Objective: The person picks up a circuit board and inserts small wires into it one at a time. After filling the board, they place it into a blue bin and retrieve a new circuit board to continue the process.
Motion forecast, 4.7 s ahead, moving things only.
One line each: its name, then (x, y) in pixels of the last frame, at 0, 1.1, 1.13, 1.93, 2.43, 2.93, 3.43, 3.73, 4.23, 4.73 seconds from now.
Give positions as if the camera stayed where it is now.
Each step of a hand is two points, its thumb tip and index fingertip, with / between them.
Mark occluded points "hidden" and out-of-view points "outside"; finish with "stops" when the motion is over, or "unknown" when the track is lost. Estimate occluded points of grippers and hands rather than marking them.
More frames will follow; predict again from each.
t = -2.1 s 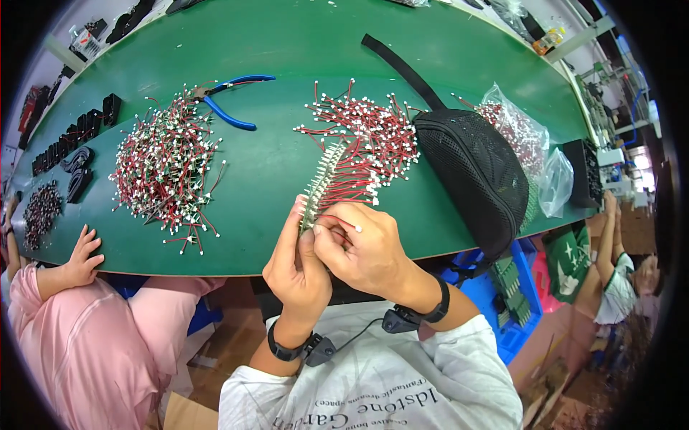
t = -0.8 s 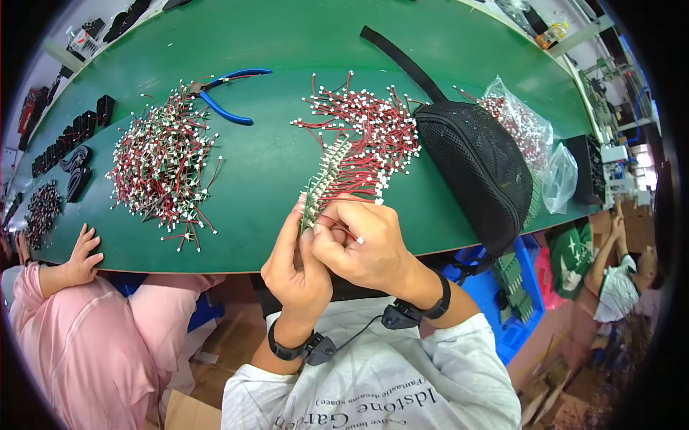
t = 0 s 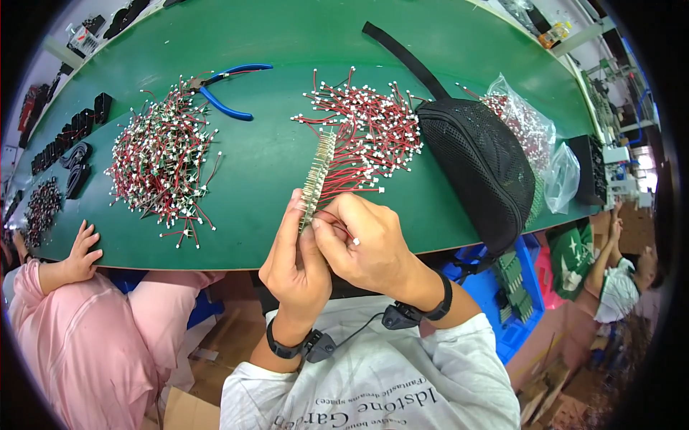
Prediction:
green circuit board with wires: (317, 178) (274, 213) (268, 211) (239, 178) (215, 241) (210, 252) (215, 212) (216, 188) (225, 171) (225, 172)
small red wire with white connectors: hidden hidden hidden hidden hidden hidden hidden (303, 122) (280, 170) (285, 163)
left hand: (304, 229)/(294, 203) (300, 242)/(294, 192) (294, 238)/(291, 190) (268, 194)/(260, 162) (226, 254)/(227, 215) (242, 268)/(232, 229) (250, 228)/(241, 192) (244, 202)/(237, 168) (250, 184)/(250, 156) (263, 183)/(258, 157)
right hand: (319, 221)/(330, 224) (335, 216)/(330, 180) (341, 213)/(336, 177) (362, 148)/(359, 140) (312, 156)/(309, 145) (308, 102)/(298, 89) (307, 124)/(311, 120) (311, 122)/(314, 118) (288, 173)/(278, 174) (292, 162)/(290, 156)

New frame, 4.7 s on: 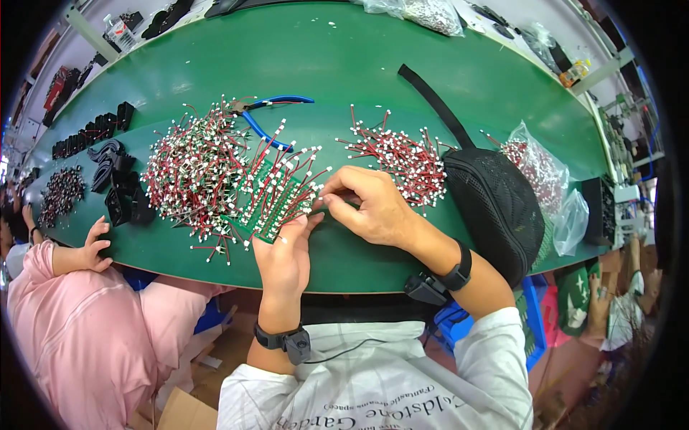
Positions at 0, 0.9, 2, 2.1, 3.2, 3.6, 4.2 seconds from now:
green circuit board with wires: (266, 201) (283, 211) (247, 208) (249, 209) (282, 214) stops
small red wire with white connectors: (322, 199) (325, 221) (329, 191) (328, 191) (324, 219) (326, 224) (323, 226)
left hand: (301, 216)/(298, 191) (318, 219)/(304, 205) (277, 214)/(265, 189) (279, 214)/(266, 189) (312, 216)/(299, 205) (323, 219)/(307, 203) (322, 220)/(305, 203)
right hand: (329, 199)/(327, 193) (333, 211)/(333, 193) (335, 189)/(324, 183) (334, 192)/(323, 187) (327, 208)/(328, 198) (325, 213)/(332, 202) (321, 220)/(332, 206)

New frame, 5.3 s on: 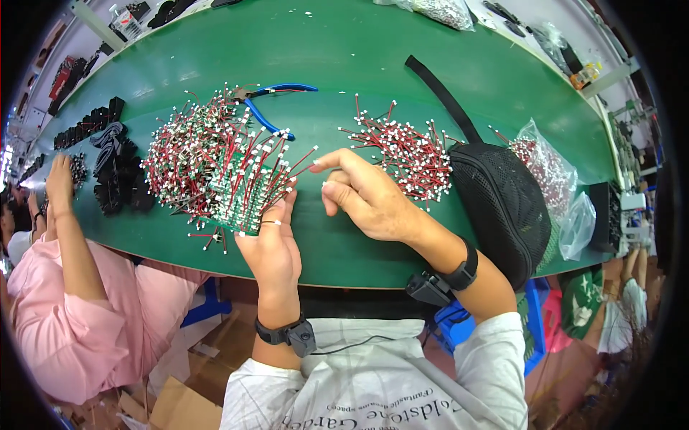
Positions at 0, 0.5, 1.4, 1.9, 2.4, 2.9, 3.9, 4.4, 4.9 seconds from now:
green circuit board with wires: (241, 193) (251, 196) (267, 198) (279, 204) (285, 204) (284, 200) (247, 206) (270, 197) (285, 194)
small red wire with white connectors: (326, 183) (320, 193) (314, 198) (316, 213) (322, 218) (322, 218) hidden hidden hidden
small red wire with white connectors: hidden hidden hidden hidden hidden hidden hidden (353, 186) (333, 202)
left hand: (278, 201)/(263, 176) (288, 200)/(270, 176) (304, 201)/(290, 185) (315, 207)/(304, 195) (315, 213)/(306, 195) (315, 212)/(306, 191) (277, 217)/(265, 192) (305, 206)/(298, 180) (319, 209)/(312, 187)
right hand: (328, 186)/(315, 178) (325, 194)/(316, 189) (323, 192)/(331, 192) (323, 202)/(324, 191) (321, 211)/(318, 193) (326, 206)/(320, 189) (366, 188)/(364, 185) (351, 189)/(350, 180) (342, 206)/(344, 199)

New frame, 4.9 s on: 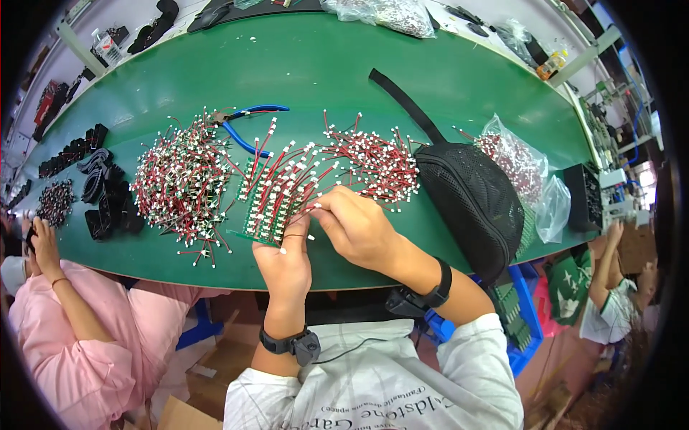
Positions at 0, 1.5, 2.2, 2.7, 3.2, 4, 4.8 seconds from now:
green circuit board with wires: (266, 205) (275, 215) (276, 214) (282, 218) (235, 213) (263, 209) (269, 200)
small red wire with white connectors: (309, 210) (309, 226) (309, 232) (315, 241) hidden hidden hidden
small red wire with white connectors: hidden hidden hidden hidden (347, 210) hidden (326, 201)
left hand: (298, 218)/(289, 198) (308, 229)/(300, 208) (309, 233)/(301, 212) (306, 240)/(300, 209) (268, 239)/(246, 198) (284, 233)/(271, 202) (298, 223)/(280, 186)
right hand: (318, 213)/(319, 206) (317, 226)/(323, 219) (314, 234)/(322, 221) (321, 236)/(321, 228) (356, 209)/(351, 194) (348, 196)/(349, 196) (330, 204)/(331, 197)

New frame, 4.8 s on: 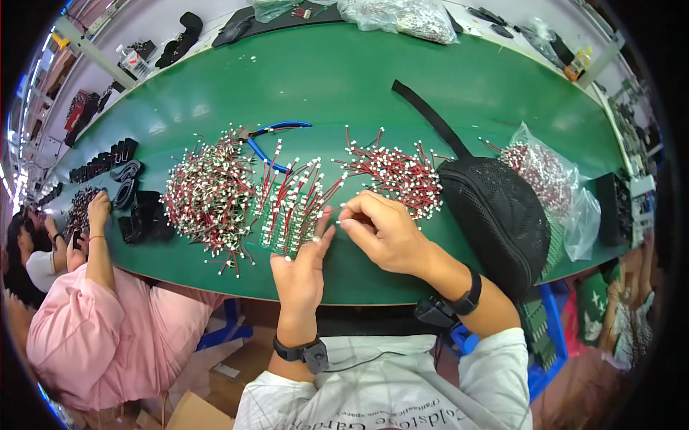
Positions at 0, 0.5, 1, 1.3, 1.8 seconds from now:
green circuit board with wires: (289, 218) (295, 223) (302, 224) (303, 222) (308, 226)
small red wire with white connectors: (342, 220) (333, 229) (338, 240) (337, 242) (341, 245)
left hand: (316, 241)/(299, 204) (328, 235)/(322, 215) (337, 238)/(331, 217) (336, 242)/(329, 222) (332, 246)/(326, 223)
right hand: (347, 224)/(347, 216) (339, 233)/(342, 224) (343, 235)/(346, 225) (339, 240)/(344, 223) (341, 244)/(344, 222)

